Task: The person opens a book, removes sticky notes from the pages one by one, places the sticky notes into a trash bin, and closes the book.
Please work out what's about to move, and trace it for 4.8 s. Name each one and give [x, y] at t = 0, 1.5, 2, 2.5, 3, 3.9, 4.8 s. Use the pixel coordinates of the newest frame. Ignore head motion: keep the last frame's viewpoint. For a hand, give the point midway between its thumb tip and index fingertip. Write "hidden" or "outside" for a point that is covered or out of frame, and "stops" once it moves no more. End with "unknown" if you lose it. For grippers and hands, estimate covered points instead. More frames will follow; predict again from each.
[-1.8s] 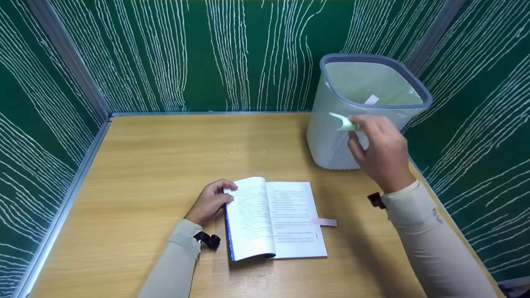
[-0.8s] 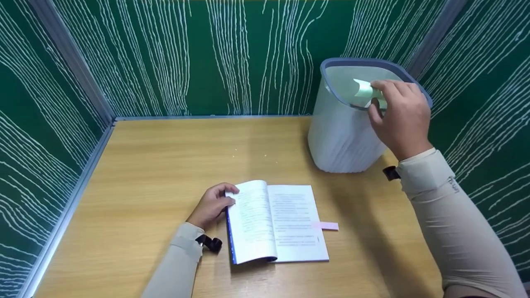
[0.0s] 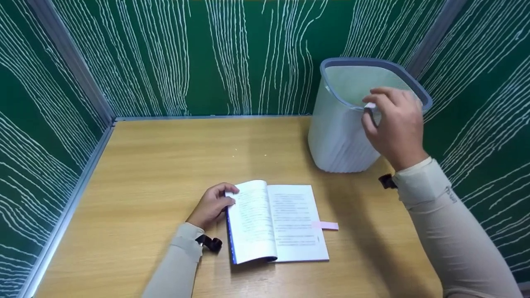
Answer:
right hand: [373, 105] [326, 221] [330, 220] [333, 219] [333, 219] [336, 215] [323, 225]

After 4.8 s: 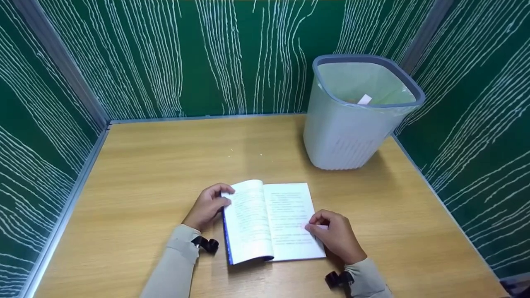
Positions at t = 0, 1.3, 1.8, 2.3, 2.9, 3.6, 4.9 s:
pink sticky note: [319, 227] [322, 223] [323, 216] [342, 186] [352, 148] [368, 109] hidden
right hand: [319, 223] [327, 220] [337, 211] [354, 184] [366, 148] [382, 109] [367, 104]

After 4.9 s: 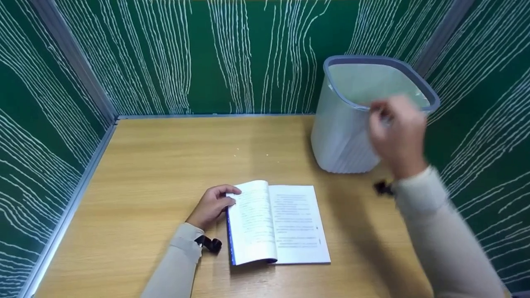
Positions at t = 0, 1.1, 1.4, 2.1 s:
blue-covered paperback book: [277, 223] [285, 221] [295, 225] [296, 226]
left hand: [248, 195] [264, 174] [295, 170] [326, 193]
right hand: [380, 108] [325, 208] [326, 208] [326, 212]

